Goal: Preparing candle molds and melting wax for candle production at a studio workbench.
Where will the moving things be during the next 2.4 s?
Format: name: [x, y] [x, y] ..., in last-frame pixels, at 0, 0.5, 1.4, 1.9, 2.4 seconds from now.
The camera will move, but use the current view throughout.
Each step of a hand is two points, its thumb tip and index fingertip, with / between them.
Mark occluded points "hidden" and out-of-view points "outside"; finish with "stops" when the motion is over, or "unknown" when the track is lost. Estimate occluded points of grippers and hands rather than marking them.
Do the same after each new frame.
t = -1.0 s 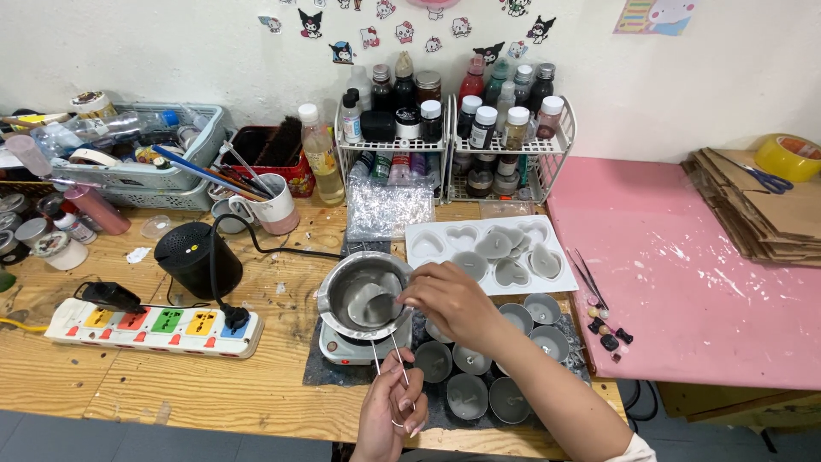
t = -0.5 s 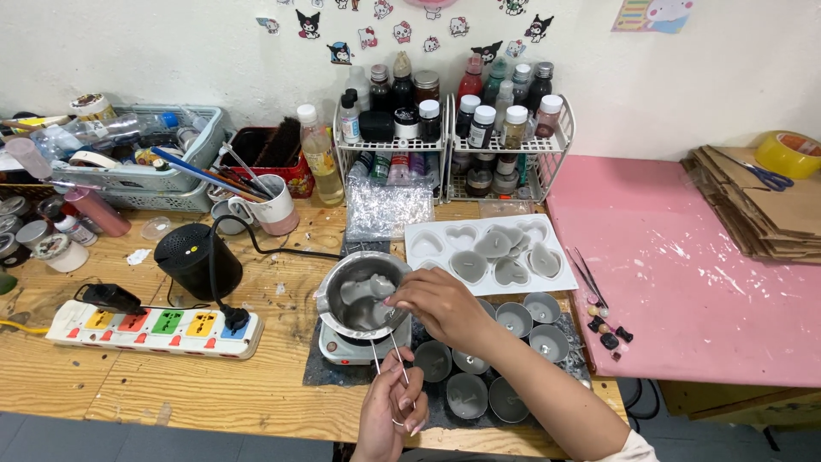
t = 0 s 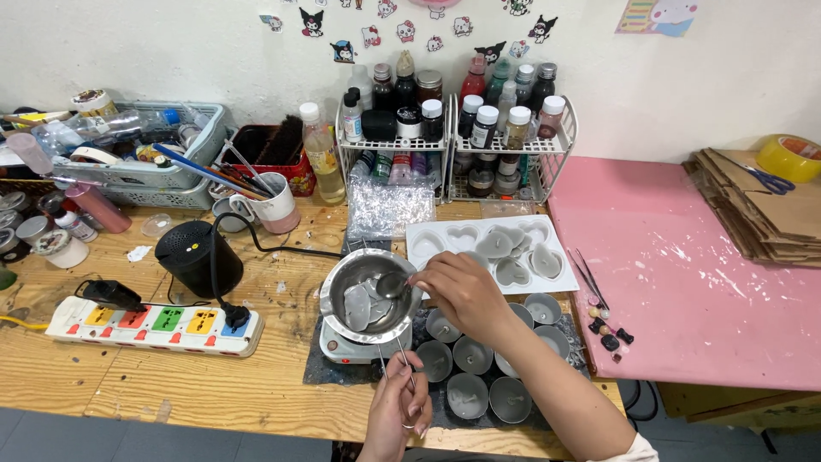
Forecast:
metal spoon: [393, 285] [389, 279] [381, 299] [390, 278] [412, 276]
right hand: [419, 287]/[416, 283] [409, 301]/[403, 289] [406, 306]/[393, 294] [415, 300]/[405, 288] [429, 268]/[418, 271]

